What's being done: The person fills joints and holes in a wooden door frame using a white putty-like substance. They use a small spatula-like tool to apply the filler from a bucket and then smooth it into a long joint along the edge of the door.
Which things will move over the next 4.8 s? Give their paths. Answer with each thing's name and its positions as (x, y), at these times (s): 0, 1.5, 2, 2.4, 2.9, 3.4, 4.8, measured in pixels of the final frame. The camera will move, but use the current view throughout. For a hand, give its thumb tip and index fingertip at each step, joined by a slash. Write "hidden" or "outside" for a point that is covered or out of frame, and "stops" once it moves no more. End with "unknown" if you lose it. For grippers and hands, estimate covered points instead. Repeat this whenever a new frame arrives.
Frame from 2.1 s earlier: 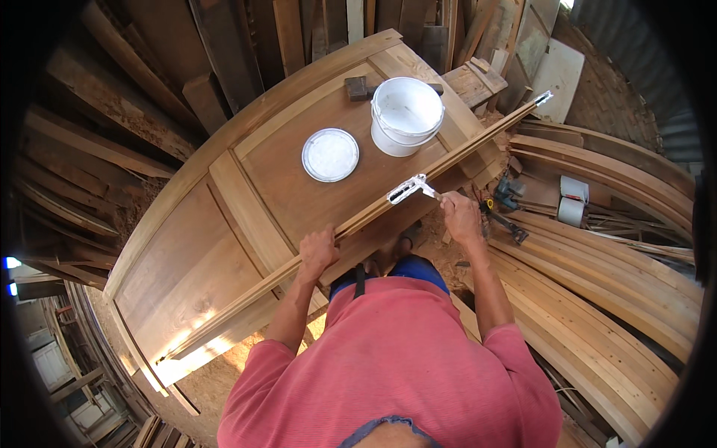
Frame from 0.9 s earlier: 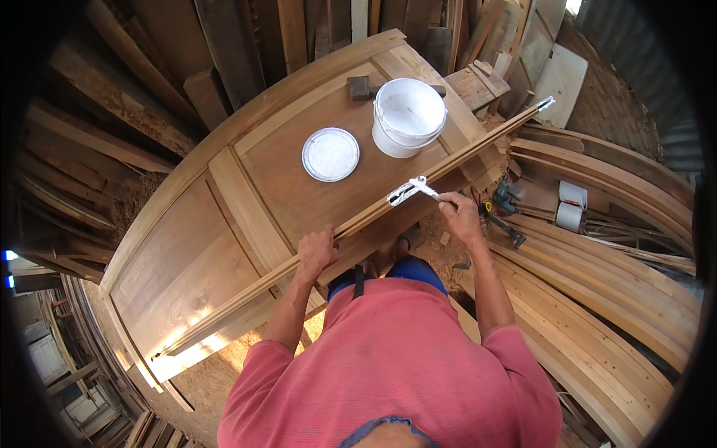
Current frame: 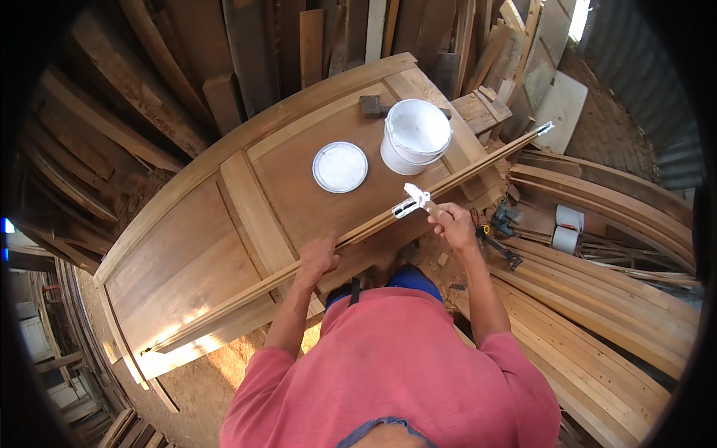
white putty bucket with red label: (416, 137) (416, 137) (416, 137) (416, 137) (416, 137) (411, 136) (208, 269)
small putty spatula: (422, 200) (429, 171) (429, 107) (452, 119) (446, 117) (456, 130) (156, 115)
left hand: (335, 258)/(328, 243) (314, 267)/(310, 256) (320, 264)/(312, 255) (320, 269)/(314, 265) (318, 268)/(313, 260) (318, 267)/(312, 257) (293, 351)/(283, 343)
right hand: (436, 212)/(430, 214) (440, 190)/(436, 189) (436, 125)/(440, 118) (447, 136)/(453, 130) (441, 127)/(438, 135) (450, 137)/(443, 143) (174, 135)/(181, 144)

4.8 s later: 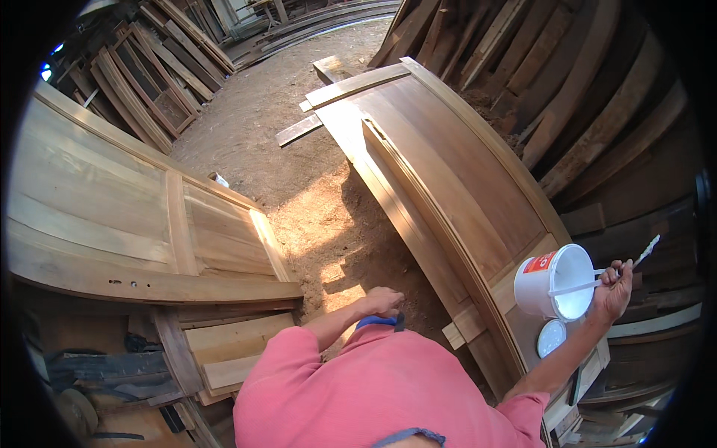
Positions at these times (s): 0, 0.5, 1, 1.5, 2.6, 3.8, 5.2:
white putty bucket with red label: (555, 283) (488, 196) (461, 189) stops
small putty spatula: (644, 253) (549, 146) (520, 148) (523, 170) (476, 197) (449, 204) (380, 141)
left hand: (399, 314)/(403, 300) (322, 295)/(317, 285) (333, 248)/(329, 240) (345, 150)/(340, 143) (363, 135)/(367, 129) (361, 141)/(367, 133) (363, 147)/(373, 140)
right hand: (632, 265)/(625, 266) (544, 155)/(541, 162) (510, 162)/(507, 167) (514, 178)/(523, 185) (478, 199)/(481, 203) (449, 219)/(451, 219) (385, 145)/(385, 147)

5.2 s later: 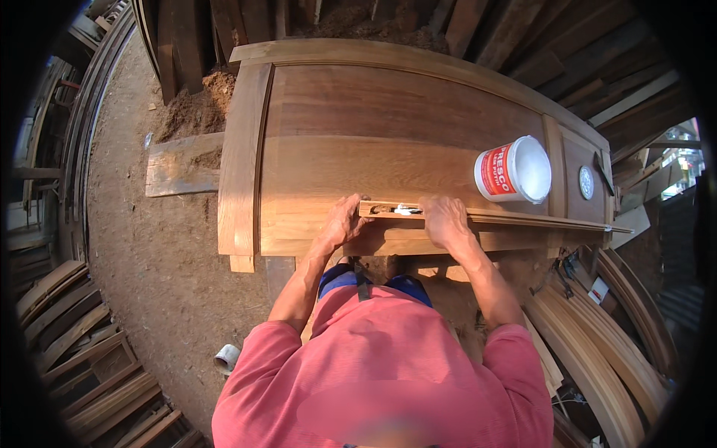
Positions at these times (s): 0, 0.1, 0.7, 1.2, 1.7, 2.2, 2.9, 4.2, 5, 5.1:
small putty spatula: (411, 209) (408, 210) (421, 212) (414, 212) (413, 212) (449, 214) (432, 225) (517, 154) (499, 191) (483, 199)
left hand: (368, 219)/(365, 199) (368, 220)/(366, 200) (362, 220)/(368, 203) (371, 217)/(368, 202) (370, 218)/(368, 201) (369, 216)/(367, 199) (367, 216)/(362, 201) (347, 216)/(350, 200) (363, 213)/(358, 199) (366, 214)/(361, 199)
right hand: (429, 211)/(428, 212) (426, 216)/(426, 217) (438, 217)/(437, 217) (435, 217)/(435, 216) (438, 219)/(432, 217) (472, 224)/(470, 219) (452, 240)/(454, 237) (524, 163)/(521, 161) (518, 214)/(513, 203) (501, 221)/(496, 210)

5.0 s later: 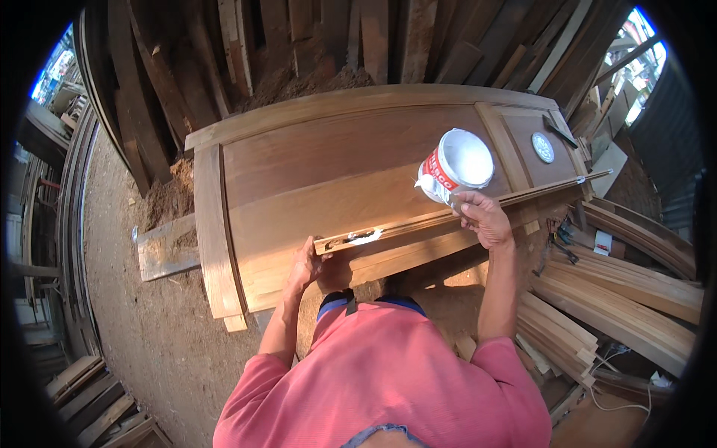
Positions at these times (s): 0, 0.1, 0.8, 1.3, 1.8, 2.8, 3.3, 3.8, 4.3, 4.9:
small putty spatula: (438, 192) (424, 204) (386, 237) (376, 235) (377, 234) (364, 242) (373, 233) (371, 250) (386, 249) (389, 247)
right hand: (463, 205)/(456, 197) (449, 217)/(441, 209) (402, 241)/(402, 235) (390, 234)/(397, 235) (388, 232)/(395, 235) (374, 244)/(383, 246) (388, 232)/(391, 231) (386, 259)/(390, 254) (400, 261)/(400, 259) (395, 259)/(385, 263)

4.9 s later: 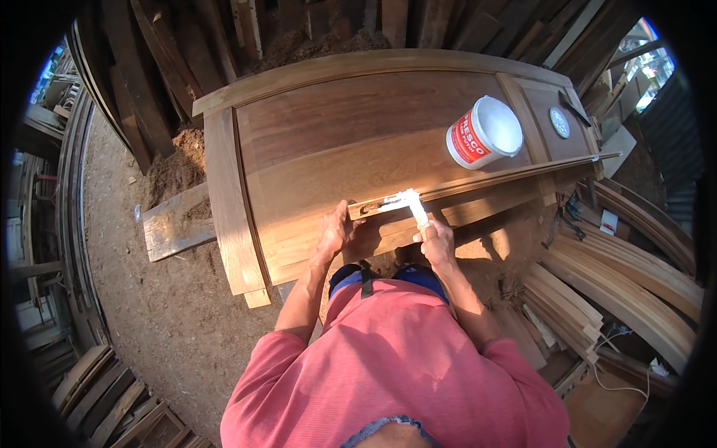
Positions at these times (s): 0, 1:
right hand: (425, 224)/(414, 228) (427, 225)/(427, 221)

